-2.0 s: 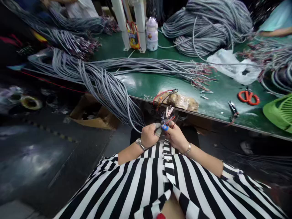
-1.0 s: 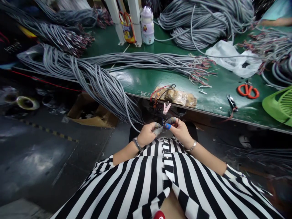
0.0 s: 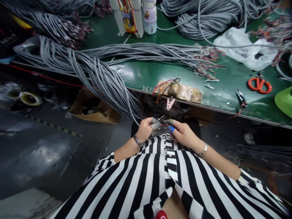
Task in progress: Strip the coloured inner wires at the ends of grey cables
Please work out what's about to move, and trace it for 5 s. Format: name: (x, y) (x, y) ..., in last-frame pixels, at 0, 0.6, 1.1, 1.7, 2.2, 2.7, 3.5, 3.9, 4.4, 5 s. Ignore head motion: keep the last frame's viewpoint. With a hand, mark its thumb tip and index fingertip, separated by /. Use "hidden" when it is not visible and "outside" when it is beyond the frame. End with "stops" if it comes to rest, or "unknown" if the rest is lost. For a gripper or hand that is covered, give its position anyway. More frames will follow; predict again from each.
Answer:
left hand: (162, 124)/(158, 126) (163, 125)/(159, 127) (164, 125)/(160, 127) (162, 126)/(157, 129) (166, 132)/(160, 133) (162, 129)/(158, 131) (162, 127)/(161, 124) (160, 129)/(161, 127) (157, 124)/(157, 123) (158, 129)/(160, 127)
right hand: (168, 129)/(164, 128) (166, 125)/(161, 125) (166, 124)/(161, 124) (181, 114)/(179, 114) (163, 125)/(166, 126) (169, 126)/(167, 122) (165, 135)/(162, 136) (167, 120)/(168, 116) (165, 136)/(164, 137) (166, 123)/(166, 122)

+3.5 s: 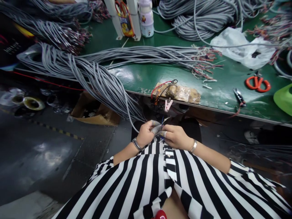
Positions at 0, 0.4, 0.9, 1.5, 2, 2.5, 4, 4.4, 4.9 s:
grey cable with coloured inner wires: (132, 124) (131, 124) (130, 124) (131, 125) (133, 121) (133, 124) (137, 115) (138, 116) (133, 119)
left hand: (161, 128)/(160, 126) (159, 131)/(160, 129) (156, 126)/(156, 124) (157, 130)/(159, 129) (160, 130)/(157, 127) (157, 133)/(157, 132) (166, 116)/(165, 121) (165, 122)/(163, 126) (158, 128)/(158, 131)
right hand: (164, 137)/(161, 137) (165, 121)/(167, 118) (164, 137)/(163, 139) (164, 125)/(165, 123) (161, 137)/(162, 137) (159, 130)/(163, 129) (170, 97)/(164, 105) (176, 98)/(169, 107) (174, 98)/(166, 108)

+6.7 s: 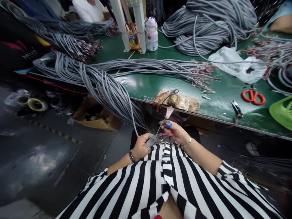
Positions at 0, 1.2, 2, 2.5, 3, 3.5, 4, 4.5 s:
grey cable with coloured inner wires: (135, 128) (139, 124) (139, 124) (138, 126) (139, 127) (139, 124) (137, 120) (139, 124)
left hand: (156, 139)/(156, 142) (163, 130)/(162, 133) (165, 131)/(163, 134) (161, 136)/(160, 139) (165, 136)/(162, 135) (161, 129)/(161, 135) (153, 124)/(155, 129) (158, 132)/(159, 135)
right hand: (167, 123)/(163, 124) (173, 106)/(166, 113) (172, 106)/(166, 112) (172, 114)/(169, 118) (163, 134)/(161, 129) (166, 131)/(165, 133) (168, 132)/(168, 133) (163, 132)/(161, 132)

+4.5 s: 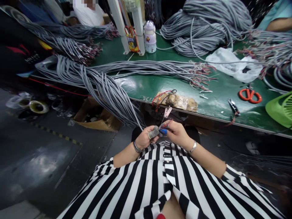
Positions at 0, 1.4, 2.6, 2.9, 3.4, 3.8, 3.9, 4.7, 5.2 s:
grey cable with coloured inner wires: (138, 123) (130, 116) (129, 122) (129, 123) (131, 123) (132, 123) (132, 123) hidden hidden
left hand: (157, 130)/(159, 134) (161, 121)/(162, 119) (157, 137)/(159, 132) (159, 129)/(161, 125) (161, 127)/(162, 124) (162, 128)/(163, 126) (161, 129)/(162, 126) (148, 130)/(149, 124) (142, 115)/(144, 110)
right hand: (162, 130)/(160, 131) (171, 105)/(170, 115) (176, 106)/(170, 114) (170, 107)/(167, 115) (170, 108)/(166, 113) (169, 109)/(166, 112) (170, 108)/(166, 112) (181, 113)/(183, 115) (224, 90)/(215, 95)

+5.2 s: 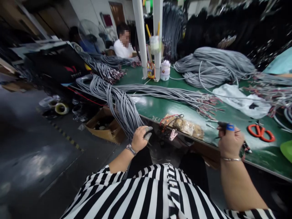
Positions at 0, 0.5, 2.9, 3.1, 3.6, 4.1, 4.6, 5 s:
bundle of straight grey cables: (164, 93) (164, 93) (164, 93) (164, 93) (164, 93) (166, 96) (165, 102) (166, 103)
thin black pick tool: (237, 131) hidden (225, 128) (224, 127) (222, 128) (221, 127) (222, 127) (223, 126)
left hand: (149, 133)/(151, 128) (152, 100)/(152, 95) (158, 152)/(157, 148) (157, 136)/(157, 133) (166, 101)/(168, 89) (172, 100)/(169, 96) (172, 107)/(171, 103) (178, 97)/(181, 90)

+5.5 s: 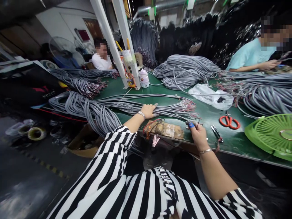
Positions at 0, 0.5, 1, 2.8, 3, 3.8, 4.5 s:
grey cable with coloured inner wires: hidden hidden (166, 113) (122, 149) (125, 151) (130, 151) (128, 151)
bundle of straight grey cables: (148, 111) (147, 92) (145, 100) stops
left hand: (157, 115)/(156, 106) (153, 95)/(150, 92) (162, 115)/(164, 112) (135, 160)/(139, 159) (144, 165)/(146, 165) (151, 167)/(152, 166) (150, 165)/(151, 163)

